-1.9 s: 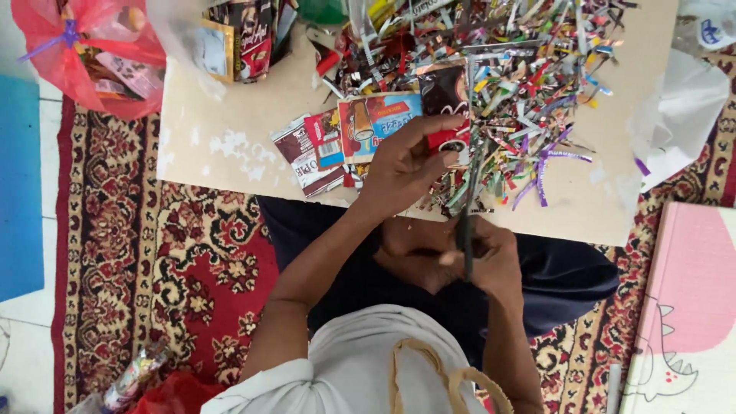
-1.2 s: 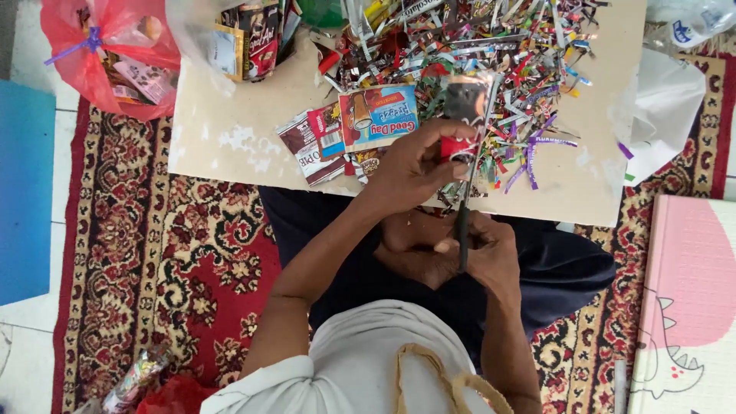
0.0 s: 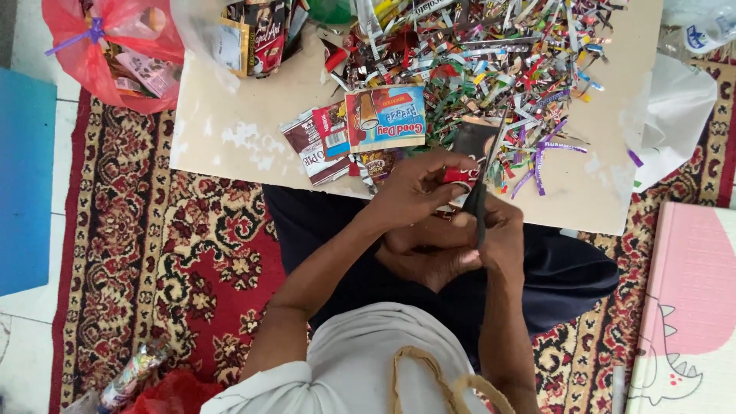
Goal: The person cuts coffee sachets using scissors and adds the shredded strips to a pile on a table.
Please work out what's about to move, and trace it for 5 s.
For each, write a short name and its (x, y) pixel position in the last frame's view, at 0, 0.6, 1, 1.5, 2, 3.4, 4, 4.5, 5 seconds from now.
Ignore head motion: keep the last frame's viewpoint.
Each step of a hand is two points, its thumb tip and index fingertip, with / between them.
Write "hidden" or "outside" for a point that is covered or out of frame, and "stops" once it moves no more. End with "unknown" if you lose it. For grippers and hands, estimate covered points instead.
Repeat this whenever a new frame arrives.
black-handled scissors: (481, 191) (464, 207) (455, 220) (458, 216) (462, 211) (452, 220) (456, 215) (458, 211) (470, 202)
dark brown and red coffee sachet: (469, 155) (443, 125) (451, 126) (465, 130) (471, 139) (451, 124) (456, 131) (465, 141) (467, 157)
left hand: (460, 186)/(472, 160) (442, 171)/(443, 128) (451, 171)/(454, 124) (453, 173)/(461, 137) (454, 179)/(467, 150) (445, 167)/(450, 128) (447, 173)/(455, 138) (451, 183)/(462, 153) (454, 200)/(464, 170)
right hand: (445, 213)/(457, 217) (434, 234)/(445, 230) (435, 242)/(449, 246) (434, 244)/(448, 249) (435, 235)/(448, 246) (433, 244)/(454, 257) (429, 247)/(445, 251) (434, 241)/(443, 243) (435, 221)/(450, 230)

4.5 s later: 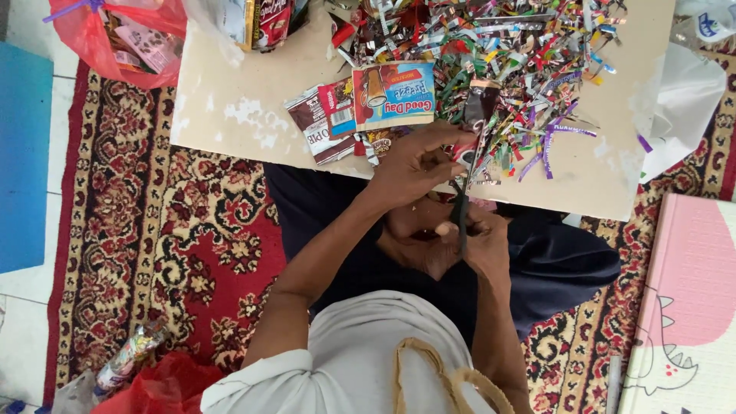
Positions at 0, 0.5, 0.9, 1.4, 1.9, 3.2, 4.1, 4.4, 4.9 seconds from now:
black-handled scissors: (463, 195) (476, 184) (499, 162) (460, 201) (460, 200) (465, 191) (457, 198) stops
dark brown and red coffee sachet: (475, 120) (477, 136) (454, 117) (462, 102) (464, 103) (472, 124) (466, 96) stops
left hand: (459, 163)/(471, 132) (462, 180)/(473, 149) (444, 162)/(456, 125) (451, 150)/(460, 108) (456, 152)/(463, 111) (456, 168)/(467, 133) (449, 148)/(455, 111) (452, 148)/(458, 110) (455, 148)/(458, 116)
right hand: (438, 225)/(446, 228) (440, 204)/(455, 213) (460, 184)/(468, 177) (440, 227)/(450, 230) (441, 226)/(453, 238) (435, 217)/(447, 217) (438, 222)/(452, 230) (438, 219)/(454, 233) (437, 227)/(447, 226)

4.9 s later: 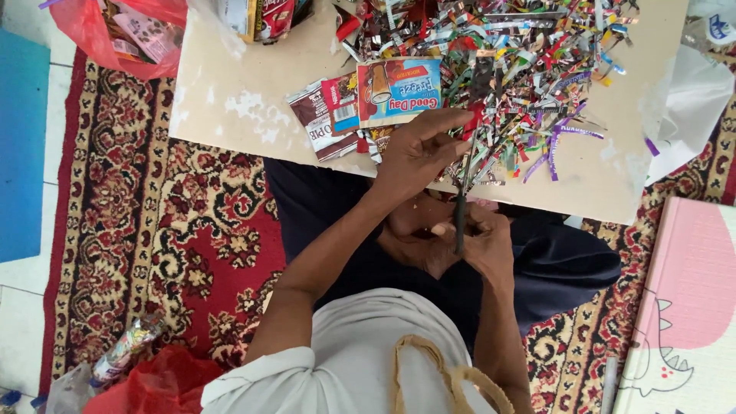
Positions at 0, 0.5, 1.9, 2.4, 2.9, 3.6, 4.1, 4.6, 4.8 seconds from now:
black-handled scissors: (462, 197) (466, 193) (477, 175) (526, 144) (463, 201) stops
dark brown and red coffee sachet: (478, 94) (483, 111) (488, 115) (477, 121) (471, 94) (467, 97) (472, 103) (478, 114) (475, 113)
left hand: (461, 146)/(465, 114) (463, 152)/(472, 123) (467, 150)/(480, 134) (454, 160)/(466, 145) (456, 143)/(461, 110) (456, 148)/(460, 115) (460, 149)/(460, 121) (461, 153)/(465, 137) (459, 146)/(466, 139)
right hand: (439, 225)/(450, 225) (444, 219)/(455, 230) (447, 203)/(454, 201) (483, 171)/(488, 165) (438, 229)/(451, 224) (439, 229)/(446, 215) (438, 226)/(449, 233) stops

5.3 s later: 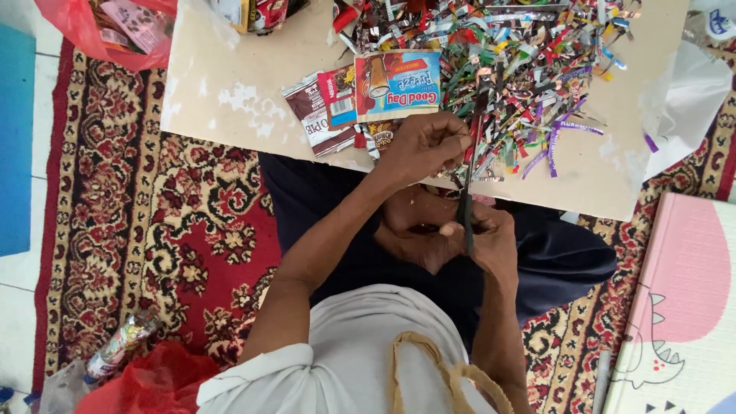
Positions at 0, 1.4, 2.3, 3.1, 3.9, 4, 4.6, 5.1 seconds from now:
black-handled scissors: (466, 195) (471, 186) (536, 130) (421, 177) (409, 159) (403, 150) (424, 167) (434, 169)
blue Good Day sachet: (397, 85) (397, 85) (397, 85) (397, 85) (397, 85) (397, 85) (397, 85) (387, 55)
red and blue Nestle wrapper: (338, 98) (338, 98) (338, 98) (358, 120) (353, 112) (351, 106) (305, 47) (323, 48)
left hand: (462, 138)/(471, 142) (469, 128)/(475, 137) (468, 153)/(476, 160) (377, 100)/(356, 29) (354, 109)/(349, 63) (348, 97)/(344, 57) (305, 50)/(278, 8) (356, 68)/(374, 51)
right hand: (442, 219)/(463, 240) (443, 210)/(460, 226) (520, 148)/(497, 155) (415, 205)/(405, 200) (400, 183)/(388, 183) (395, 171)/(384, 178) (407, 194)/(403, 182) (415, 196)/(413, 184)

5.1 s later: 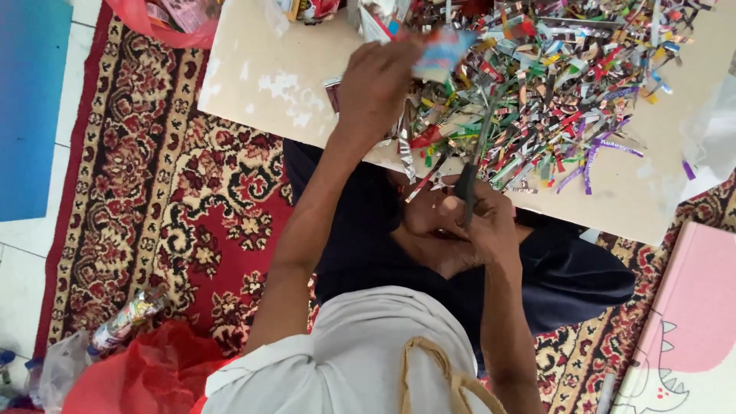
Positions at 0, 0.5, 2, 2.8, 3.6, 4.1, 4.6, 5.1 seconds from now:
black-handled scissors: (470, 173) (560, 167) (493, 212) (483, 213) (524, 211) (537, 206) (573, 85) (550, 117)
blue Good Day sachet: (439, 54) (526, 127) (524, 107) (502, 105) (533, 67) (511, 56) (536, 22) (528, 18)
pile of shredded wrapper strips: (544, 76) (544, 76) (544, 76) (544, 76) (544, 76) (544, 76) (564, 52) (571, 50)
left hand: (399, 64)/(420, 50) (482, 132)/(484, 81) (514, 157)/(518, 107) (481, 153)/(492, 113) (515, 110)/(525, 76) (508, 120)/(508, 65) (528, 113)/(534, 16) (517, 126)/(523, 33)
right hand: (449, 197)/(445, 185) (505, 173)/(521, 167) (457, 240)/(475, 232) (462, 239)/(471, 242) (504, 243)/(502, 232) (498, 217)/(514, 205) (536, 95)/(578, 120) (510, 125)/(532, 126)

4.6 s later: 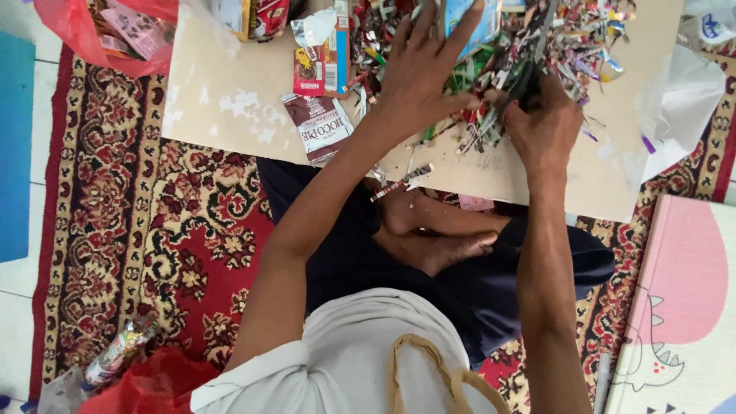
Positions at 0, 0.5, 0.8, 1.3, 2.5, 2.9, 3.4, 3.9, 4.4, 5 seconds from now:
black-handled scissors: (523, 78) (502, 112) (520, 120) (467, 176) (476, 174) (494, 134) (460, 183) (467, 183) (472, 180) (495, 121)
blue Good Day sachet: (471, 23) (463, 21) (434, 14) (446, 56) (462, 92) (458, 116) (438, 72) (453, 83) (462, 91) (459, 107)
left hand: (482, 109)/(473, 16) (475, 123)/(462, 34) (460, 90)/(443, 18) (457, 112)/(450, 63) (467, 146)/(474, 94) (455, 162)/(468, 119) (454, 126)/(451, 80) (461, 135)/(464, 90) (468, 144)/(474, 98) (457, 160)/(469, 119)
right hand: (490, 91)/(533, 111) (465, 123)/(488, 122) (488, 155)/(484, 135) (443, 210)/(448, 191) (444, 200)/(451, 192) (463, 156)/(475, 167) (438, 216)/(442, 202) (446, 213)/(448, 202) (444, 209)/(448, 197) (460, 147)/(474, 165)

